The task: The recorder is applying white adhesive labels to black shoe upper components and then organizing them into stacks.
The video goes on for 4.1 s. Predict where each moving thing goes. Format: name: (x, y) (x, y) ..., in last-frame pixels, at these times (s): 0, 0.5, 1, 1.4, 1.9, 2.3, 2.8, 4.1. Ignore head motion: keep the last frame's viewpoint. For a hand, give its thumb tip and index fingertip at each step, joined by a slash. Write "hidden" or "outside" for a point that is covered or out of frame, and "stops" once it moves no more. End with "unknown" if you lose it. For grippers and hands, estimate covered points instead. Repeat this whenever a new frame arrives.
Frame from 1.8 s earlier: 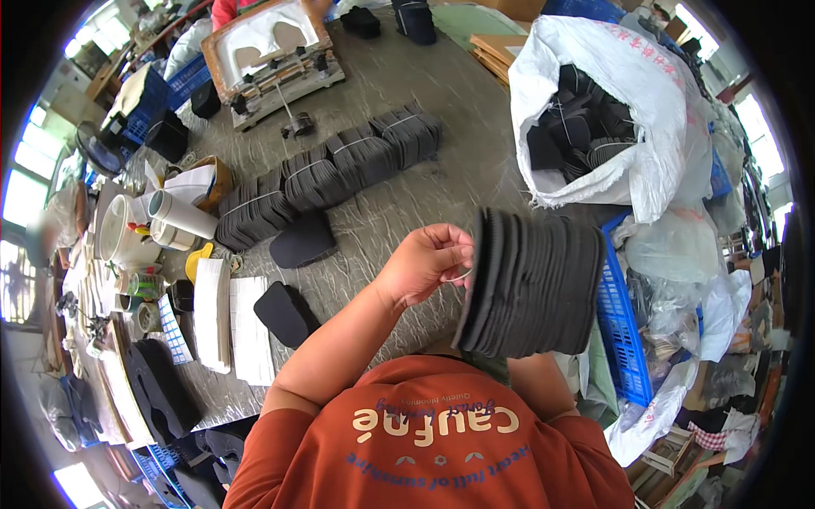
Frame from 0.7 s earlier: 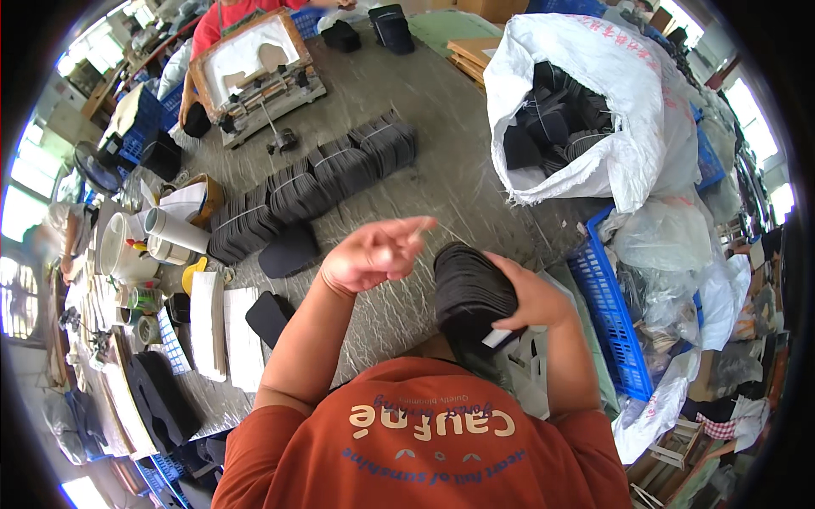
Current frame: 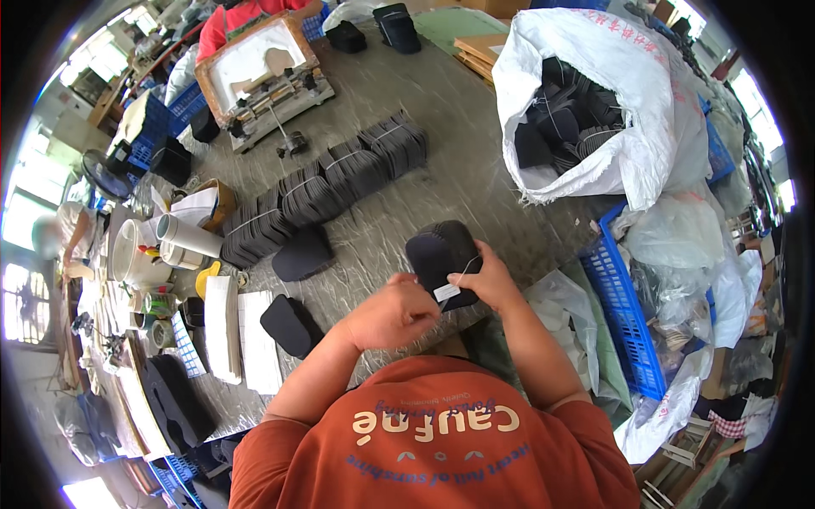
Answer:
banded bundle of black shoe pieces: (446, 263) (453, 262) (407, 267) (277, 250) (243, 214) (223, 212) (242, 218) (231, 214)
left hand: (424, 325)/(433, 320) (419, 298)/(416, 289) (353, 286)/(387, 268) (282, 269)/(262, 261) (227, 213)/(236, 215) (195, 241)/(201, 238) (237, 239)/(223, 225) (322, 342)/(285, 330)
right hand: (451, 278)/(472, 243) (468, 276)/(453, 257) (440, 272)/(419, 264) (295, 269)/(305, 230) (254, 206)/(262, 192) (254, 214)/(257, 207) (265, 226)/(263, 205) (326, 269)/(334, 239)

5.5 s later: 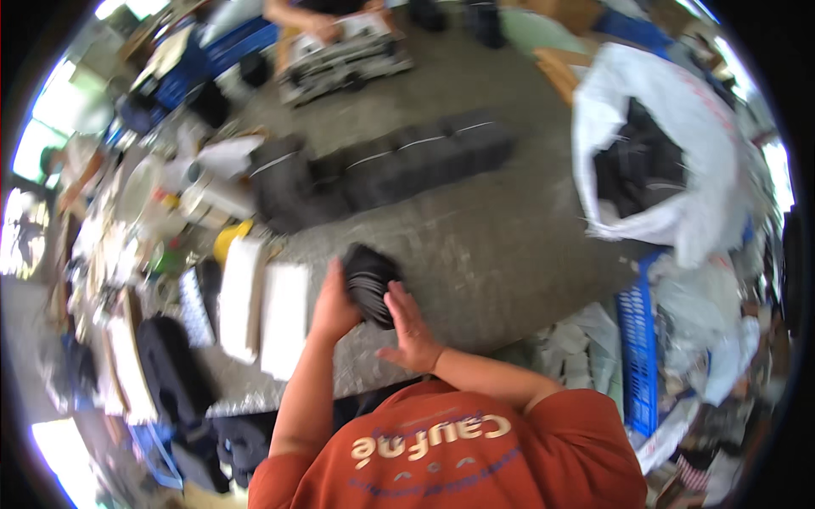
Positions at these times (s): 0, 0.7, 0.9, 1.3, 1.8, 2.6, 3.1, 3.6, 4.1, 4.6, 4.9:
small stack of black shoe pieces: (371, 286) (374, 318) stops
large bundle of black shoe pieces: hidden hidden (670, 206) (624, 226) (511, 286) (509, 313) (532, 277) (543, 262) stops
medium stack of black shoe pieces: hidden hidden hidden hidden hidden hidden hidden hidden (485, 318) (492, 324) (485, 336)
left hand: (356, 300)/(332, 258) (321, 326)/(295, 310) (301, 329)/(274, 310) (408, 283)/(406, 259) (491, 267)/(475, 253) (426, 255)/(431, 253) (440, 307)/(443, 314) (392, 274)/(394, 281) (319, 252)/(319, 253) (457, 331)/(472, 313) (441, 315)/(455, 297)
right hand: (374, 356)/(387, 295) (647, 214)/(663, 187) (663, 222)/(677, 196) (614, 278)/(651, 250) (500, 298)/(514, 271) (504, 300)/(518, 285) (499, 329)/(489, 298) (447, 360)/(454, 318) (521, 311)/(530, 305) (541, 327)/(547, 323) (521, 341)/(523, 329)

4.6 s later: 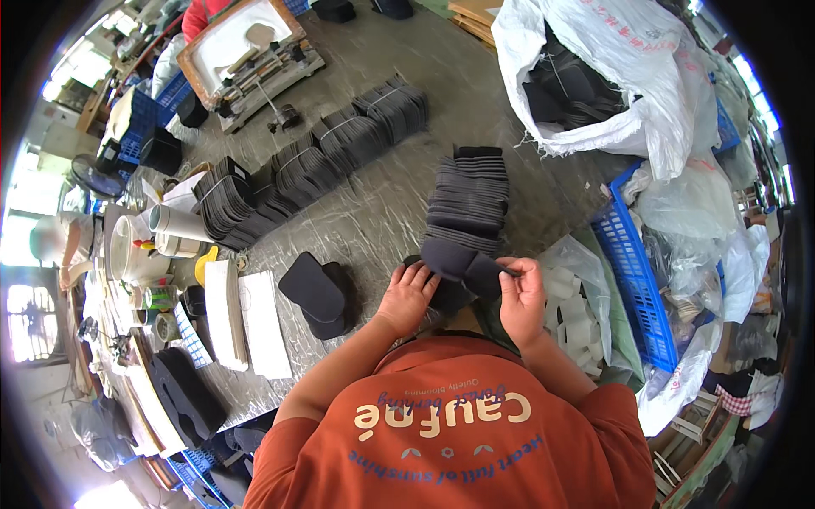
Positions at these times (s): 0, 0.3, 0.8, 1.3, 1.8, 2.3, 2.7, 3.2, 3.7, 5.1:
large bundle of black shoe pieces: (467, 200) (467, 200) (467, 200) (467, 200) (472, 206) (468, 183) stops
medium stack of black shoe pieces: (452, 282) (449, 297) (436, 303) (430, 315) (463, 271) (456, 261) (450, 271) (429, 270) (363, 265) (343, 292)
left hand: (425, 298)/(436, 276) (400, 286)/(410, 264) (417, 297)/(432, 272) (425, 312)/(441, 299) (437, 287)/(444, 270) (444, 293)/(435, 232) (434, 300)/(438, 233) (417, 285)/(409, 231) (369, 276)/(348, 261) (293, 298)/(291, 276)
right hand: (500, 274)/(504, 268) (487, 294)/(487, 281) (447, 303)/(462, 287) (436, 343)/(450, 260) (485, 265)/(496, 230) (460, 309)/(483, 231) (445, 311)/(466, 232) (417, 324)/(437, 248) (358, 269)/(362, 227) (337, 266)/(350, 224)

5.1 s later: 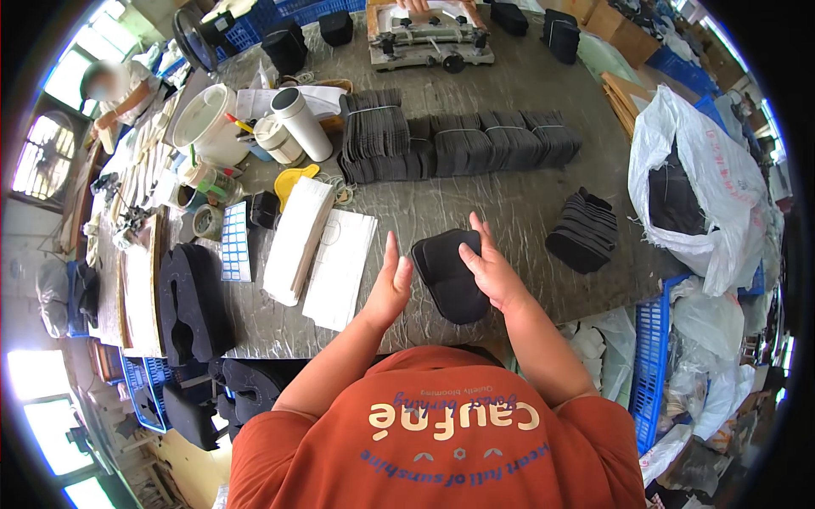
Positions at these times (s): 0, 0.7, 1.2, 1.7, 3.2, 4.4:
white label sheet: (340, 270) (340, 270) (345, 275) (326, 284) (386, 311) (414, 321)
left hand: (403, 258)/(392, 235) (438, 250)/(425, 230) (352, 286)/(323, 263) (325, 277)/(332, 277) (397, 290)/(390, 290) (426, 322)/(420, 310)
right hand: (456, 247)/(476, 216) (466, 250)/(481, 217) (446, 306)/(440, 252) (440, 285)/(441, 248) (488, 247)/(489, 245) (459, 263)/(459, 264)

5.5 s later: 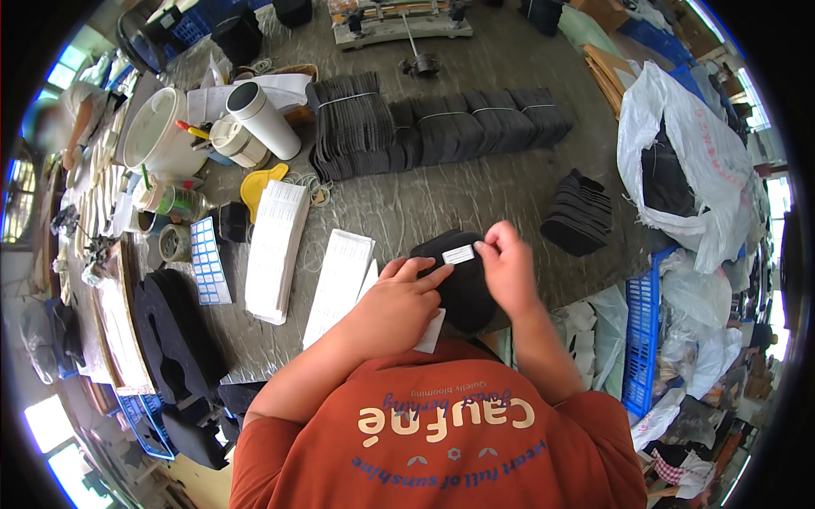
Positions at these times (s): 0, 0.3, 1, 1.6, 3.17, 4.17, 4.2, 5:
white label sheet: (427, 330) (426, 314) (418, 313) (431, 330) (431, 308) (429, 331) (429, 331) (378, 293)
black shoe piece with white label: (463, 280) (517, 243) (508, 248) (508, 248) hidden hidden hidden hidden
left hand: (433, 315)/(424, 307) (422, 294)/(416, 292) (413, 281)/(407, 294) (431, 320)/(423, 310) (422, 283)/(413, 292) (430, 318)/(423, 310) (430, 318)/(423, 310) (436, 306)/(431, 303)
right hand: (477, 246)/(487, 246) (521, 215)/(528, 210) (440, 313)/(446, 309) (457, 259)/(457, 261) (453, 288)/(463, 269) (457, 256)/(458, 257) (456, 257)/(458, 257) (459, 251)/(473, 238)

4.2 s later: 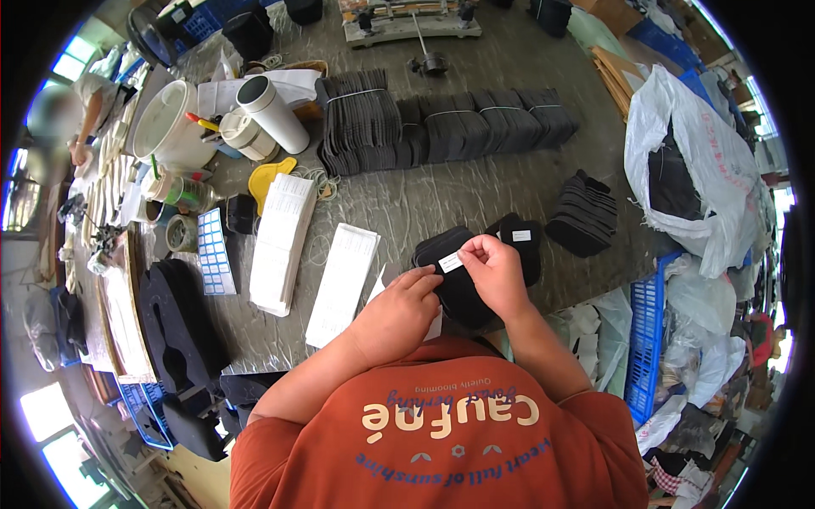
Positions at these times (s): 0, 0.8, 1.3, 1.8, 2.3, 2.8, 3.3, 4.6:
white label sheet: (430, 326) (381, 287) (436, 309) (443, 315) (442, 313) (427, 291) (426, 336) (429, 337)
black shoe piece with white label: (460, 281) (463, 278) (515, 254) (522, 254) stops
left hand: (432, 313)/(425, 305) (438, 302)/(433, 298) (428, 291)/(419, 291) (430, 299)/(430, 290) (430, 296)/(435, 288) (419, 298)/(435, 275) (408, 320)/(412, 309) (422, 312)/(427, 298)
right hand: (459, 253)/(461, 254) (463, 248)/(476, 235) (535, 218)/(544, 216) (462, 275)/(453, 267) (447, 294)/(446, 287) (436, 315)/(437, 290) (482, 248)/(484, 249) (456, 257)/(470, 242)

